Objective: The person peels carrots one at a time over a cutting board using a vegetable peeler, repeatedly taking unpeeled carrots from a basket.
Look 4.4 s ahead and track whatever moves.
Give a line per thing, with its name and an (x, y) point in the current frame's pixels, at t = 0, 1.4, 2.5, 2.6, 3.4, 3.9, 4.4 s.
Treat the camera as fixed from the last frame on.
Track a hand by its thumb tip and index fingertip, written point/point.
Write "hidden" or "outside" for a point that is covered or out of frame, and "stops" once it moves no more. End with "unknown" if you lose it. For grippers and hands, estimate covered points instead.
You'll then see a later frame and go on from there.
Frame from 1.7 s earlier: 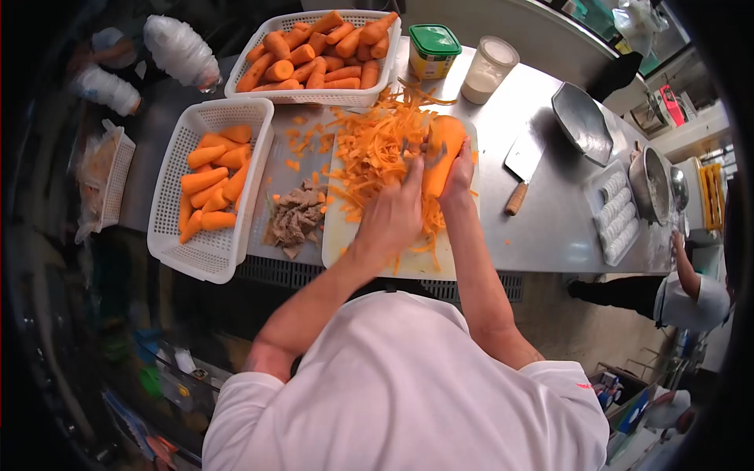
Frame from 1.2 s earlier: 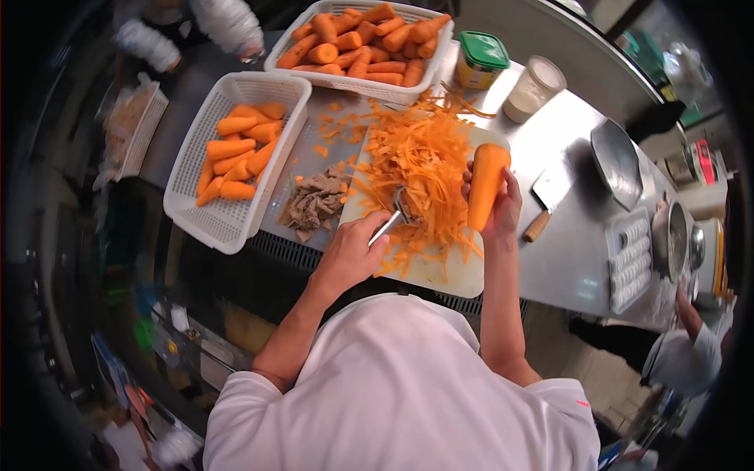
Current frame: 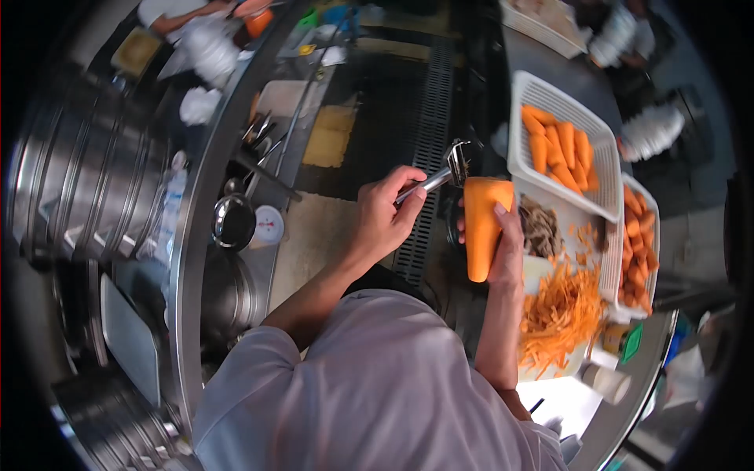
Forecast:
metal vegetable peeler: (438, 177) (419, 200) (580, 317) (580, 318) (592, 315) (580, 332) (596, 307)
thick tapered carrot: (484, 224) (469, 266) (564, 343) (563, 342) (559, 344) (556, 348) (561, 377)
left hand: (424, 189)/(422, 179) (400, 200)/(400, 187) (602, 311)/(596, 313) (602, 314)/(595, 316) (611, 314)/(604, 314) (605, 326)/(597, 325) (620, 297)/(613, 297)
right hand: (497, 202)/(489, 185) (487, 264)/(472, 241) (558, 339)/(569, 336) (557, 336)/(569, 335) (548, 341)/(564, 350) (540, 354)/(562, 362) (563, 383)/(568, 378)

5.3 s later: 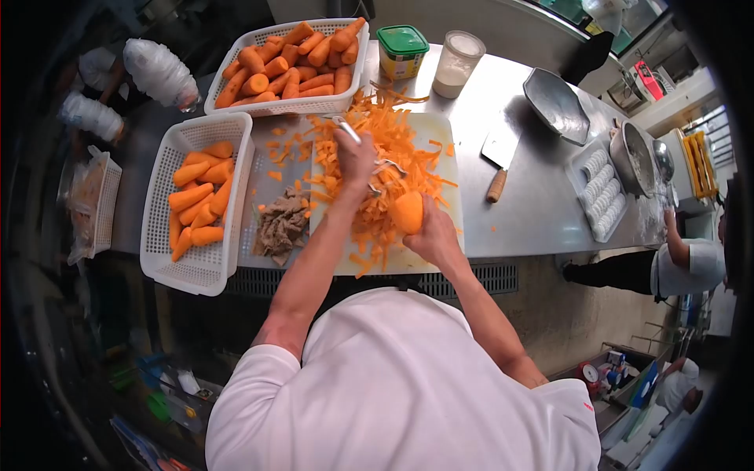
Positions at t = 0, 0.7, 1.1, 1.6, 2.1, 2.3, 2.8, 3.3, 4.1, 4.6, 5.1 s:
metal vegetable peeler: (370, 159) (389, 175) (363, 158) (377, 164) (363, 159) (381, 171) (374, 169) (354, 162) (311, 219) (300, 229) (315, 234)
thick tapered carrot: (409, 215) (414, 222) (411, 215) (409, 213) (405, 215) (405, 214) (405, 214) (408, 219) (235, 178) (198, 187) (198, 187)
long carrot: hidden hidden hidden hidden hidden hidden hidden hidden hidden (266, 73) (339, 59)
left hand: (371, 131)/(358, 136) (395, 141)/(382, 144) (364, 128)/(351, 133) (369, 134)/(353, 137) (358, 130)/(346, 135) (381, 139)/(369, 142) (370, 138)/(359, 141) (343, 131)/(333, 136) (290, 195)/(294, 197) (288, 227)/(283, 227) (310, 250)/(307, 232)
right hand: (407, 236)/(417, 203) (407, 240)/(409, 197) (411, 241)/(418, 194) (415, 237)/(420, 196) (404, 243)/(412, 198) (408, 239)/(415, 190) (413, 244)/(416, 196) (407, 250)/(405, 202) (243, 187)/(239, 166) (241, 95)/(256, 73) (368, 26)/(358, 27)

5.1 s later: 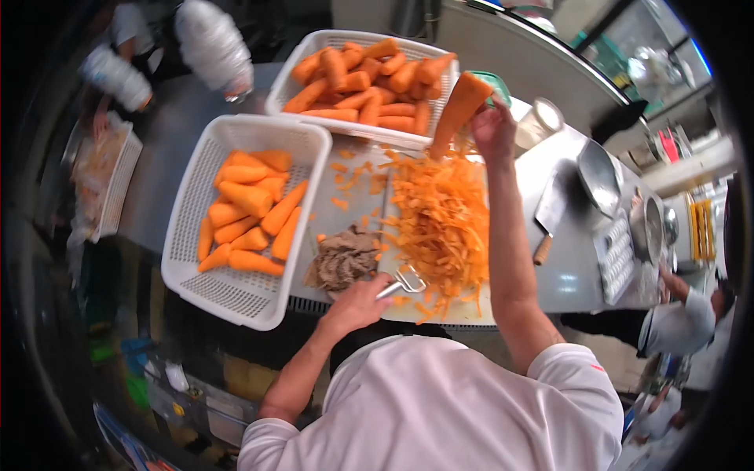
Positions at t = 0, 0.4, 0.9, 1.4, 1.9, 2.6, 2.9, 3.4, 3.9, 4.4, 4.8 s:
metal vegetable peeler: (397, 285) (502, 197) (524, 241) (514, 239) (512, 238) (508, 222) (511, 222) (510, 220) (508, 216) (507, 216) (501, 218)
long carrot: (459, 111) (491, 213) (523, 208) (510, 213) (505, 218) (504, 216) (507, 223) (498, 225) stops
left hand: (391, 302)/(388, 281) (500, 212)/(498, 187) (513, 272)/(518, 244) (506, 266)/(508, 240) (505, 267)/(508, 240) (504, 252)/(505, 227) (507, 252)/(504, 224) (506, 241)/(505, 215) (504, 238)/(503, 209) (504, 250)/(503, 221) (499, 246)/(498, 223)
right hand: (502, 90)/(486, 83) (522, 178)/(495, 177) (553, 193)/(531, 187) (542, 195)/(518, 185) (537, 195)/(511, 188) (534, 191)/(506, 185) (535, 193)/(511, 192) (526, 193)/(499, 192) stops

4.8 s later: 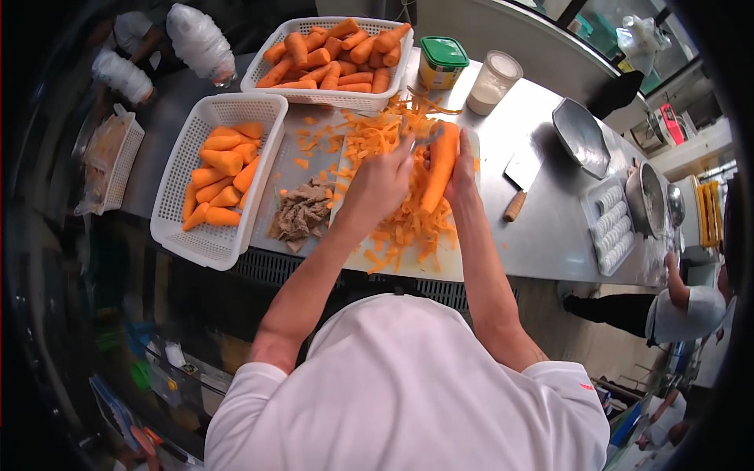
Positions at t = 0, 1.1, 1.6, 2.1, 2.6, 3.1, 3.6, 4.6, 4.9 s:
metal vegetable peeler: (415, 139) (429, 158) (434, 169) (428, 164) (423, 171) (426, 170) (429, 175) (380, 142) (388, 148)
long carrot: (441, 165) (450, 151) (454, 147) (450, 149) (448, 145) (450, 148) (459, 147) (429, 218) (429, 223)
left hand: (413, 165)/(415, 146) (427, 185)/(427, 167) (430, 197)/(431, 169) (427, 197)/(427, 168) (424, 207)/(424, 186) (424, 205)/(427, 180) (426, 206)/(428, 181) (363, 101)/(368, 111) (369, 104)/(372, 115)
right hand: (465, 131)/(440, 131) (478, 120)/(448, 119) (485, 125)/(454, 118) (484, 123)/(450, 115) (485, 123)/(450, 118) (484, 126)/(452, 119) (492, 132)/(461, 119) (424, 242)/(416, 200) (421, 244)/(418, 196)

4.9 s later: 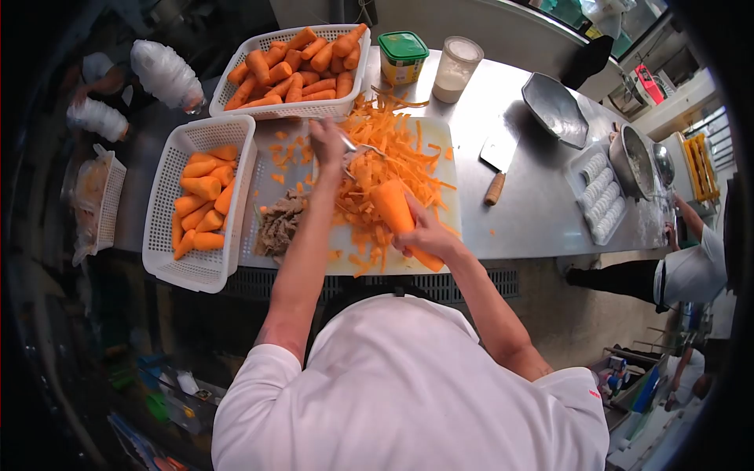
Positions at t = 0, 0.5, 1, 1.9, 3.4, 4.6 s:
metal vegetable peeler: (353, 151) (371, 170) (381, 171) (385, 177) (345, 149) (309, 179)
long carrot: (402, 219) (392, 213) (394, 210) (400, 212) (419, 207) (405, 219)
left hand: (328, 111)/(334, 121) (353, 120)/(354, 132) (355, 118)/(356, 130) (365, 125)/(368, 140) (319, 113)/(322, 125) (281, 150)/(288, 159)
right hand: (396, 241)/(388, 194) (394, 241)/(399, 189) (400, 234)/(399, 190) (409, 232)/(409, 191) (426, 228)/(429, 185) (402, 236)/(405, 196)

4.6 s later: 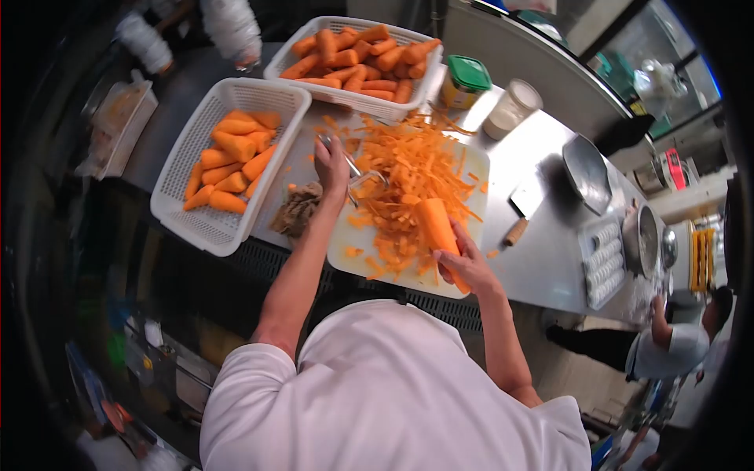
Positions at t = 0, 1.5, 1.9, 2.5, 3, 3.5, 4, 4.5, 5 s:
metal vegetable peeler: (355, 172) (344, 228) (431, 135) (454, 136) (443, 172) (433, 205) (443, 194) (452, 157) (459, 152)
short carrot: hidden (377, 54) (462, 148) (459, 161) (457, 154) (464, 167) (469, 169) (463, 176) (460, 181)
left hand: (336, 135)/(340, 146) (339, 240)/(334, 224) (425, 147)/(426, 130) (449, 165)/(451, 151) (435, 194)/(437, 175) (428, 222)/(432, 204) (436, 215)/(439, 197) (445, 175)/(447, 155) (456, 175)/(456, 159)
right hand: (436, 254)/(444, 217) (380, 60)/(385, 40) (484, 124)/(461, 122) (485, 140)/(459, 134) (485, 143)/(459, 133) (491, 153)/(468, 145) (497, 158)/(471, 147) (490, 156)/(464, 150) (488, 158)/(462, 150)

